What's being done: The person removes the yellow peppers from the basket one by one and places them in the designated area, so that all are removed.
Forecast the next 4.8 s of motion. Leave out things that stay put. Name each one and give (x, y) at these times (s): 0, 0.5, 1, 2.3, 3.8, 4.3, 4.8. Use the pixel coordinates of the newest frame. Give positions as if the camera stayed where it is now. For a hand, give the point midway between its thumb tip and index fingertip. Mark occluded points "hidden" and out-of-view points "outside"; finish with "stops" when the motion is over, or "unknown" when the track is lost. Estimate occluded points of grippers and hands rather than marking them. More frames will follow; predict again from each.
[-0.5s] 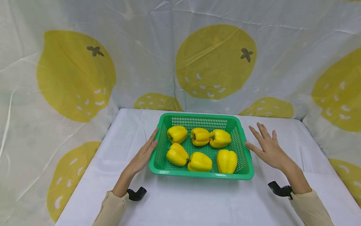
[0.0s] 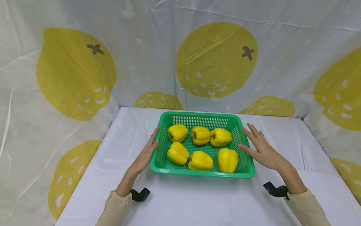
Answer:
yellow bell pepper: (227, 160) (227, 160) (227, 160) (227, 160) (220, 152) stops
right hand: (238, 137) (230, 142) (223, 150) (218, 158) (212, 151) (215, 149) (215, 150)

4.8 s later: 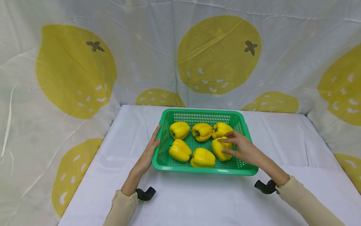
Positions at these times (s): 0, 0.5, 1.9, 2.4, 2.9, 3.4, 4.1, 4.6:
yellow bell pepper: (222, 149) (220, 150) (220, 149) (233, 136) (250, 126) (263, 123) (266, 128) (265, 128)
right hand: (217, 147) (214, 148) (212, 147) (228, 134) (247, 122) (260, 117) (262, 121) (262, 122)

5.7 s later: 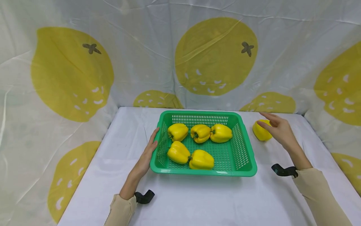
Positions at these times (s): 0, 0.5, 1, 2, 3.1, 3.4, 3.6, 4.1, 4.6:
right hand: (257, 116) (238, 107) (221, 107) (200, 118) (197, 129) (196, 131) stops

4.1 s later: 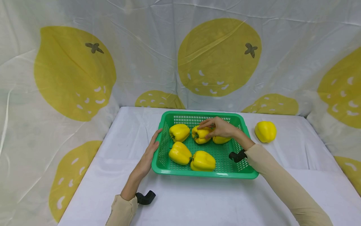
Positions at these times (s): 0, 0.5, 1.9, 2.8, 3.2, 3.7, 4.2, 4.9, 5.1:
yellow bell pepper: (202, 134) (201, 134) (198, 140) (201, 132) (210, 123) (222, 118) (245, 112) (279, 117) (285, 117)
right hand: (198, 134) (197, 135) (192, 141) (195, 130) (204, 122) (217, 114) (241, 107) (276, 110) (283, 112)

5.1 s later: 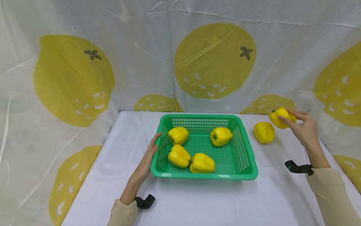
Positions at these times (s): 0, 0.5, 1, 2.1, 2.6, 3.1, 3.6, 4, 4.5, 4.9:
yellow bell pepper: (282, 117) (289, 126) (285, 134) (283, 134) stops
right hand: (280, 112) (289, 120) (285, 127) (282, 129) (281, 128) (282, 128) (282, 120) (267, 109) (245, 102) (231, 107)

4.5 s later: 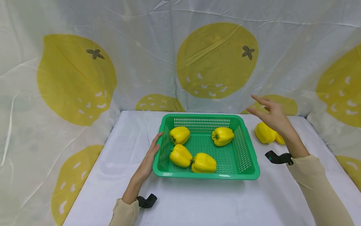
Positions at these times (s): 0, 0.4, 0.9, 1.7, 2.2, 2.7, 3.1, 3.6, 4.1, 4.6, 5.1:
yellow bell pepper: (223, 136) (223, 136) (223, 136) (223, 136) (223, 136) (222, 136) (222, 136) (220, 137) (218, 138) stops
right hand: (247, 102) (233, 107) (220, 115) (216, 126) (215, 130) (216, 133) (214, 134) (212, 133) (211, 134) (210, 136) (208, 138)

